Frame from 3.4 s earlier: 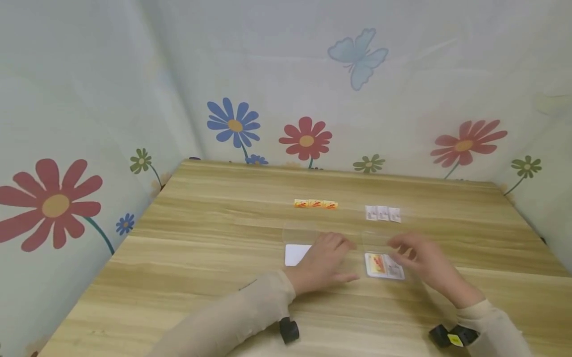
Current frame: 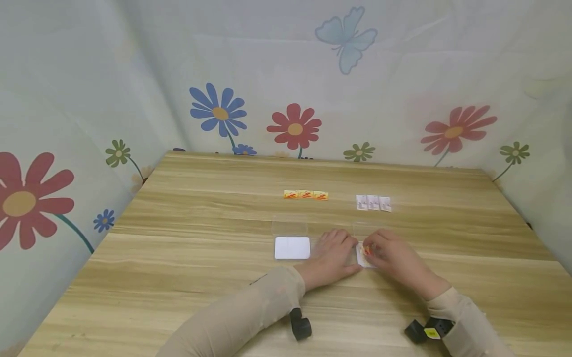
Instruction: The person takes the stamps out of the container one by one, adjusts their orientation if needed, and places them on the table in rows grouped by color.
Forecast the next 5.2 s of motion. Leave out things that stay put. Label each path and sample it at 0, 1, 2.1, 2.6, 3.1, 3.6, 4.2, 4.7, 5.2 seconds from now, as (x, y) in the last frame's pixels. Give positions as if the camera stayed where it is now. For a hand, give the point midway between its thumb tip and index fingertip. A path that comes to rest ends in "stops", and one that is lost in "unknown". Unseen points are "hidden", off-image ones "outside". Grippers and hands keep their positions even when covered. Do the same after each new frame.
yellow and red stamp: (368, 252) (370, 256) (378, 254) (377, 241) (379, 234) (377, 224) (372, 207) (365, 194) (358, 185)
right hand: (358, 249) (360, 248) (371, 244) (376, 235) (378, 229) (377, 220) (371, 203) (365, 191) (357, 183)

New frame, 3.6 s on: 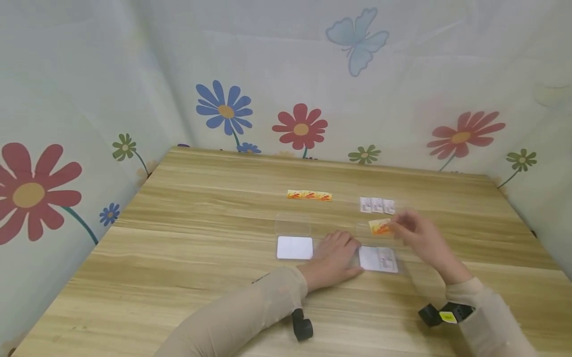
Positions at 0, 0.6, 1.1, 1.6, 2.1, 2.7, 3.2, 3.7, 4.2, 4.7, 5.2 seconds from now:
yellow and red stamp: (381, 227) (377, 210) (370, 196) (362, 188) (355, 185) (347, 191) (340, 195) stops
right hand: (380, 223) (375, 206) (369, 193) (361, 185) (355, 183) (347, 189) (340, 193) (340, 194) (341, 197) (342, 197) (346, 189)

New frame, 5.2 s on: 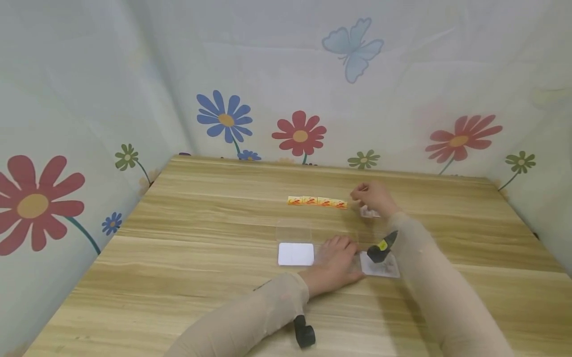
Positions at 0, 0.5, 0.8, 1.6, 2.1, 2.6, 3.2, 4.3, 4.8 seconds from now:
right hand: (346, 194) (352, 192) (354, 194) (359, 204) (364, 214) (367, 222) (369, 230) (379, 247) (379, 252)

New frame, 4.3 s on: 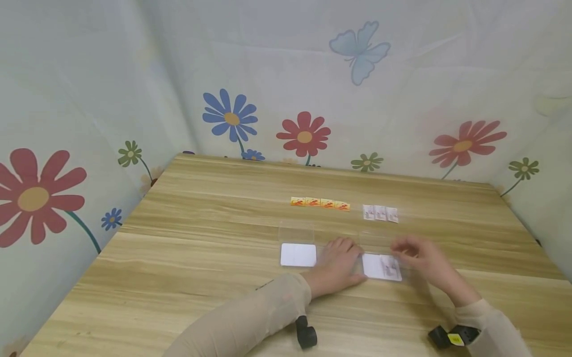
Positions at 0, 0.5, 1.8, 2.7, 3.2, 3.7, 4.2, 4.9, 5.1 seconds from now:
pale pink stamp: (391, 267) (391, 267) (392, 266) (392, 267) (392, 266) (390, 265) (393, 263) (398, 259) (400, 258)

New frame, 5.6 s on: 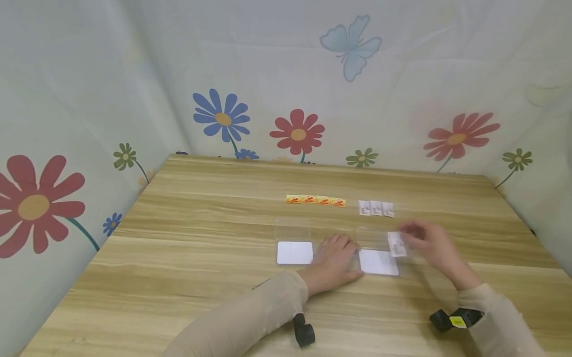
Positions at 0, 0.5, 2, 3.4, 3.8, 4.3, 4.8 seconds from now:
pale pink stamp: (397, 244) (402, 231) (410, 203) (404, 210) stops
right hand: (391, 230) (395, 218) (402, 191) (398, 199) (397, 201) stops

